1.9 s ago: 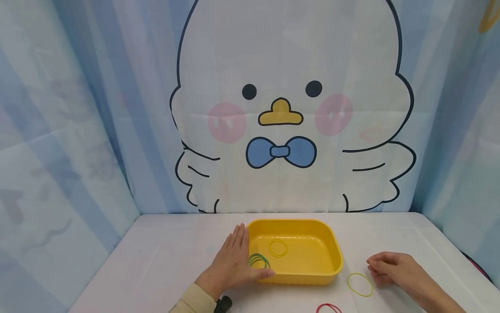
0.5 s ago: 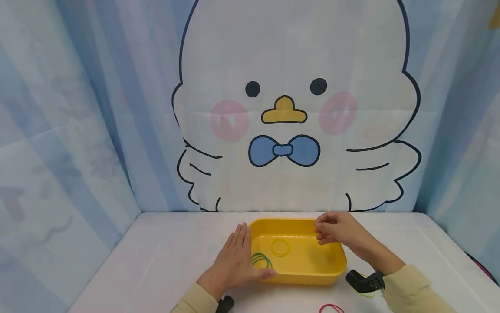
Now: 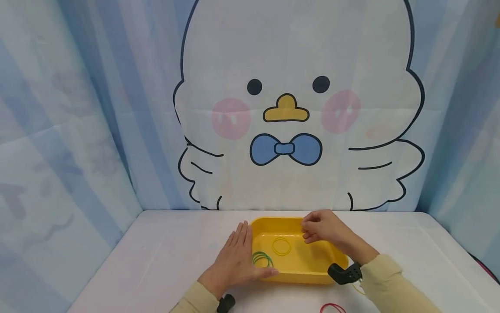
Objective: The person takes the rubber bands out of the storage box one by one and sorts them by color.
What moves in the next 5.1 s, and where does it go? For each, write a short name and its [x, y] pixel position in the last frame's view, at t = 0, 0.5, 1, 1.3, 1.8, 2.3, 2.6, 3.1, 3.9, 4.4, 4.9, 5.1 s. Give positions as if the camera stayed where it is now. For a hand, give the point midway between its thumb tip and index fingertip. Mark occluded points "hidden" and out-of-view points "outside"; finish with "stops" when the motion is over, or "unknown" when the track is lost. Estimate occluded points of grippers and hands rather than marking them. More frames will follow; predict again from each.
yellow rubber band: [281, 247] [281, 247] [281, 247] [281, 247] [281, 247] [281, 247] [281, 247] [283, 247] [283, 246] [284, 242] [291, 235] [297, 232]
right hand: [302, 225] [294, 228] [292, 234] [292, 238] [289, 241] [289, 242] [290, 243] [291, 241] [289, 236] [291, 231] [297, 225] [302, 222]

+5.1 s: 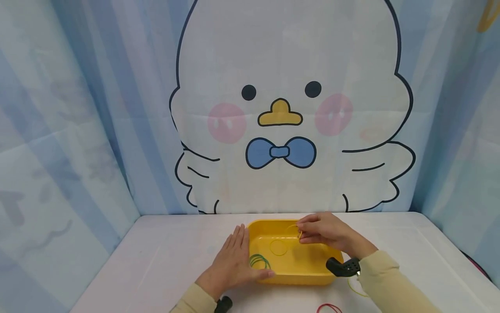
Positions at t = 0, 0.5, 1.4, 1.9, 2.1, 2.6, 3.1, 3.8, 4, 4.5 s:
yellow rubber band: [293, 234] [311, 233] [344, 248] [353, 260] [355, 263] [359, 276] [363, 284] stops
right hand: [298, 224] [314, 222] [346, 239] [357, 250] [360, 255] [365, 267] [367, 273] [379, 270] [375, 263] [361, 246]

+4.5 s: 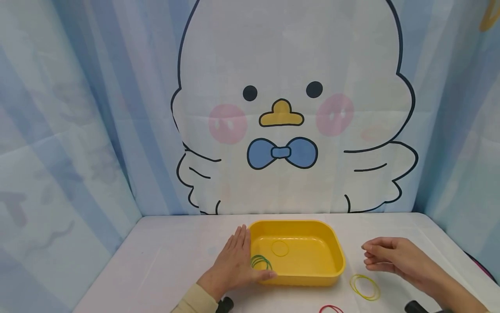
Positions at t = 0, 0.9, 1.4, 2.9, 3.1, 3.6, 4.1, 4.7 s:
right hand: [363, 247] [330, 229] [316, 228] [292, 239] [291, 241] [289, 241] [289, 244] [290, 245]

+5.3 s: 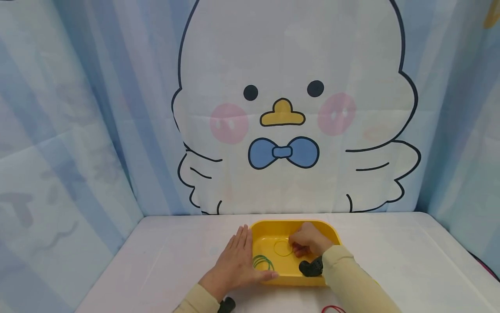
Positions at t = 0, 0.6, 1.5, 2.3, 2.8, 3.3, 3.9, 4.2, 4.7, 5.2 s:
yellow rubber band: [283, 249] [283, 248] [286, 246] [290, 240] [300, 238] [321, 246] [347, 263] [357, 271] [367, 281] [371, 287]
right hand: [291, 243] [290, 241] [290, 236] [292, 232] [303, 229] [322, 237] [347, 250] [356, 260] [368, 271] [374, 274]

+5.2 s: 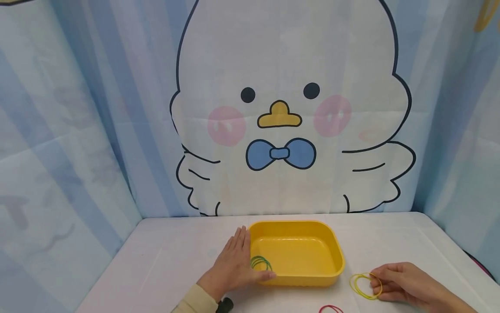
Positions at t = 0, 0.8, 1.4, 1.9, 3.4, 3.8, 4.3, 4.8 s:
right hand: [371, 274] [376, 268] [348, 236] [321, 228] [317, 240] unknown

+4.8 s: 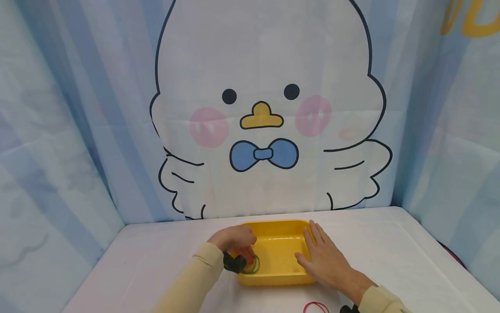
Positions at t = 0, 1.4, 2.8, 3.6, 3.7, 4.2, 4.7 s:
green rubber band: [251, 264] [256, 253] [268, 256] [270, 256] [270, 255] [271, 250] [268, 242]
bunch of green rubber bands: [250, 266] [255, 253] [267, 260] stops
left hand: [256, 242] [254, 238] [260, 249] [263, 250] [264, 249] [268, 241] [264, 232]

